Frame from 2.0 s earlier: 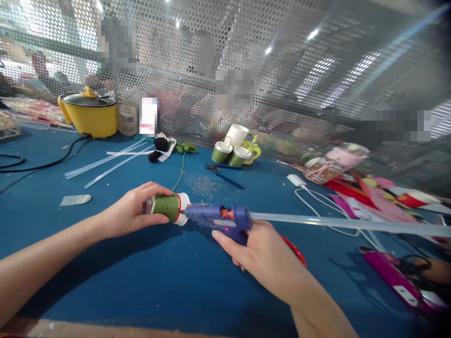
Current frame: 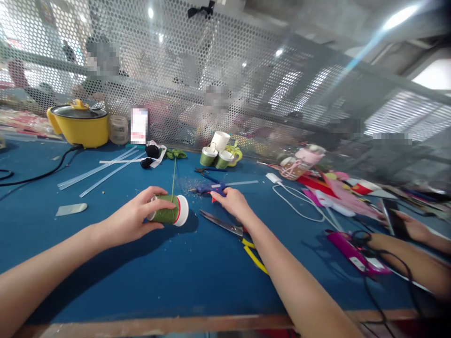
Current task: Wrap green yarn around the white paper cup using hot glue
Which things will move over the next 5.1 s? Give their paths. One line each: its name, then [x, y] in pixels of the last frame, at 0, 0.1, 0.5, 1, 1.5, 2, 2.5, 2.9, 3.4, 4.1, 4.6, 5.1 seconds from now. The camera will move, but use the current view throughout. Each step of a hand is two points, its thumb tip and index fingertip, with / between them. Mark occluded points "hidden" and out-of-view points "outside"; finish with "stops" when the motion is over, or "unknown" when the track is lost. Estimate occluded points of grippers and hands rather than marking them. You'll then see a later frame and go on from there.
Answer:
white paper cup wrapped in green yarn: [170, 210] [171, 211] [172, 214] [172, 216] [175, 221] [176, 219] [177, 219] [174, 208] [172, 212] [175, 227] [173, 225] [171, 217]
green yarn bundle: [176, 154] [176, 154] [178, 154] [179, 155] [179, 155] [180, 155] [181, 155] [179, 155] [179, 155] [182, 160] stops
left hand: [159, 219]/[174, 206] [159, 219]/[175, 208] [160, 222]/[176, 213] [168, 226]/[174, 204] [168, 232]/[178, 209] [166, 229]/[178, 211] [166, 231]/[180, 213] [167, 221]/[175, 199] [170, 222]/[170, 199] [169, 238]/[180, 206] [167, 238]/[178, 212] [162, 225]/[176, 207]
right hand: [211, 193]/[220, 199] [213, 193]/[221, 197] [168, 188]/[169, 196] [183, 177]/[188, 183] [178, 185]/[182, 192] [175, 190]/[182, 196] [171, 194]/[181, 199] [186, 179]/[189, 190] [183, 200]/[180, 192] [184, 176]/[172, 188] [214, 179]/[214, 187] [221, 206]/[220, 205]

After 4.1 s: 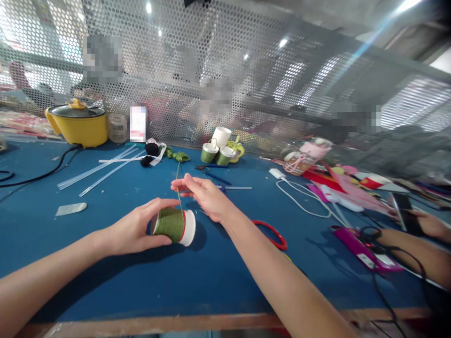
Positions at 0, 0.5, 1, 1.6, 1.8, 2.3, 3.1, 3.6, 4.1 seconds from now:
white paper cup wrapped in green yarn: [174, 225] [172, 224] [171, 215] [168, 212] [166, 212] [167, 213] [165, 208] [164, 207] [166, 213]
blue hot glue gun: [220, 189] [220, 189] [217, 192] [216, 189] [215, 193] [214, 197] [213, 203] [212, 206] [212, 201]
left hand: [168, 237]/[179, 205] [166, 237]/[177, 210] [162, 224]/[175, 206] [162, 221]/[172, 203] [161, 221]/[170, 202] [161, 220]/[171, 201] [164, 217]/[168, 197] [165, 215]/[167, 196] [164, 222]/[170, 201]
right hand: [182, 173]/[171, 186] [214, 176]/[214, 184] [222, 203]/[221, 203] [209, 204]/[209, 203] [208, 209]/[209, 212] [207, 210]/[213, 218] [208, 216]/[220, 228] [208, 218]/[220, 231] [207, 212]/[217, 226]

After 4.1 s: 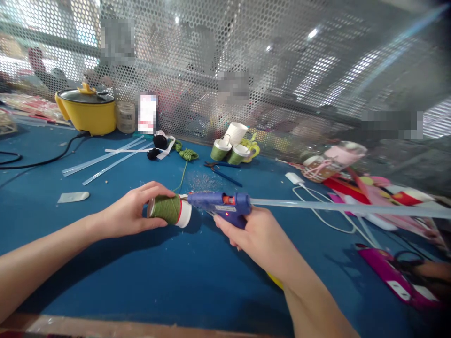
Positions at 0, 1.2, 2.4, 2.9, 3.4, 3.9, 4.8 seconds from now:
white paper cup wrapped in green yarn: [170, 210] [168, 206] [172, 214] [171, 212] [170, 207] [172, 210] [175, 220]
blue hot glue gun: [224, 205] [224, 208] [224, 203] [230, 203] [225, 184] [232, 192] [232, 192]
left hand: [167, 220]/[175, 198] [169, 210]/[170, 193] [164, 223]/[175, 203] [164, 222]/[174, 200] [164, 217]/[175, 199] [163, 220]/[178, 203] [169, 230]/[177, 205]
right hand: [215, 215]/[225, 231] [216, 219]/[229, 237] [214, 214]/[226, 229] [219, 215]/[227, 223] [223, 187]/[226, 198] [175, 176]/[174, 196] [189, 173]/[192, 181]

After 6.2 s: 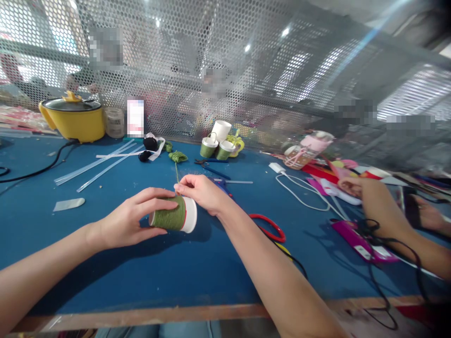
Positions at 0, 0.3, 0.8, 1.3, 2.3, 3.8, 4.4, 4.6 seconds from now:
white paper cup wrapped in green yarn: [175, 214] [175, 214] [174, 209] [170, 205] [172, 222] [160, 198] stops
blue hot glue gun: [221, 185] [221, 185] [221, 185] [221, 185] [221, 185] [218, 193] [211, 202] [211, 202]
left hand: [164, 226]/[177, 207] [165, 224]/[178, 207] [167, 222]/[176, 200] [167, 219]/[171, 188] [170, 222]/[164, 202] [162, 186]/[161, 188] [160, 189]/[158, 187] [161, 191]/[159, 187]
right hand: [171, 187]/[180, 193] [172, 189]/[180, 194] [179, 172]/[177, 185] [178, 197]/[177, 191] [156, 176]/[165, 181] [205, 204]/[205, 208] [202, 211]/[204, 216] [202, 210]/[204, 217]

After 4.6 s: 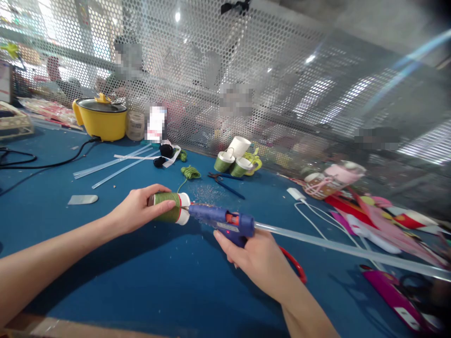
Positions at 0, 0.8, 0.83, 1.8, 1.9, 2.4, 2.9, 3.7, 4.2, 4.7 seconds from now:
left hand: [175, 201]/[170, 195] [175, 214]/[176, 196] [175, 215]/[177, 196] [176, 225]/[183, 202] [176, 225]/[182, 201] [171, 221]/[182, 204] [175, 220]/[182, 198] [173, 208]/[173, 193] [174, 204]/[171, 194] [175, 203]/[170, 195]
right hand: [216, 230]/[216, 237] [216, 227]/[223, 243] [216, 227]/[223, 243] [215, 224]/[224, 242] [215, 223]/[225, 241] [215, 224]/[224, 240] [216, 225]/[226, 243] [216, 229]/[228, 249] [216, 232]/[219, 242] [216, 234]/[220, 246]

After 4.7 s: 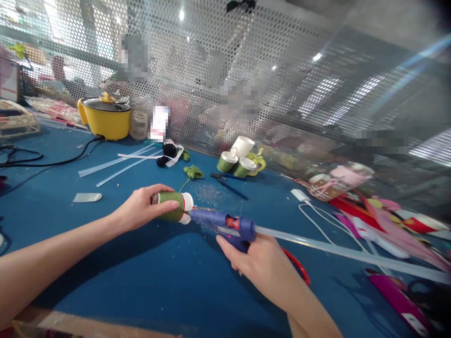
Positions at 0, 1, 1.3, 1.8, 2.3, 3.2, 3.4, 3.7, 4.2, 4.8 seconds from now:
white paper cup wrapped in green yarn: [174, 207] [179, 213] [180, 216] [181, 216] [181, 215] [185, 226] [183, 228] [182, 231] [184, 234] [188, 237]
blue hot glue gun: [227, 225] [228, 218] [227, 216] [240, 197] [229, 198] hidden hidden hidden hidden [239, 205]
left hand: [178, 202]/[173, 194] [179, 221]/[184, 201] [179, 225]/[186, 204] [178, 226]/[188, 205] [178, 226]/[188, 205] [179, 231]/[190, 205] [182, 225]/[184, 209] [183, 224]/[183, 212] [184, 234]/[186, 216] [182, 248]/[191, 217]
right hand: [219, 235]/[222, 247] [220, 227]/[229, 246] [219, 225]/[229, 244] [233, 204]/[237, 210] [227, 200]/[231, 206] [199, 189]/[201, 193] [206, 185]/[207, 190] [207, 183]/[209, 189] [204, 185]/[205, 191] [194, 196]/[198, 203]

